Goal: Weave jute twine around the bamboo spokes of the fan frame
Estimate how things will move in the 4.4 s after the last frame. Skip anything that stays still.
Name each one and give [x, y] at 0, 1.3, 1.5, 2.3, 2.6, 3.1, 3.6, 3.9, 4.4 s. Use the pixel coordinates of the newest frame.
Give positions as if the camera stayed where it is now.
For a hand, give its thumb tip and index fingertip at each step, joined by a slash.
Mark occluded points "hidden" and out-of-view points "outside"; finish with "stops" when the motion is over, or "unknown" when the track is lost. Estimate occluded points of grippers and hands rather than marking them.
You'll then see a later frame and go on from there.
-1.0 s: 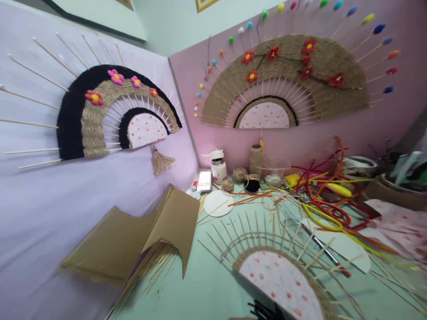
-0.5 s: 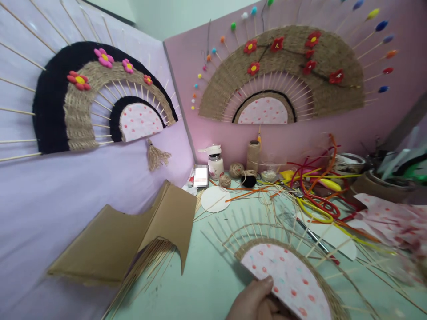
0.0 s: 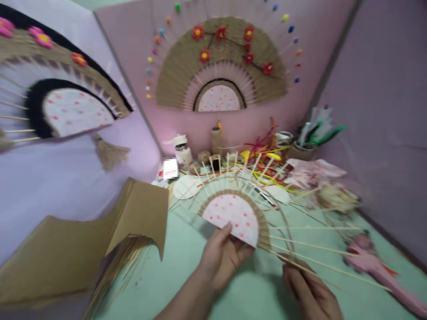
bamboo-spoke fan frame with dotted semicircle: [235, 210] [221, 187] [219, 187] [216, 185] [211, 184] [210, 183] [209, 182] [212, 186] [234, 199]
jute twine strand: [283, 220] [286, 259] [287, 263] [284, 270] [277, 262] [276, 253] [281, 265] [264, 261] [276, 245]
left hand: [233, 225]/[237, 220] [224, 228]/[228, 209] [223, 226]/[226, 209] [216, 222]/[222, 205] [211, 220]/[216, 205] [212, 221]/[213, 205] [209, 221]/[210, 209] [209, 223]/[213, 215] [224, 238]/[234, 234]
right hand: [289, 271]/[280, 269] outside/[364, 306] outside/[376, 316] [297, 319]/[282, 306] outside/[287, 305] outside/[332, 308] outside/[282, 314] [263, 314]/[247, 301] [281, 254]/[275, 250]

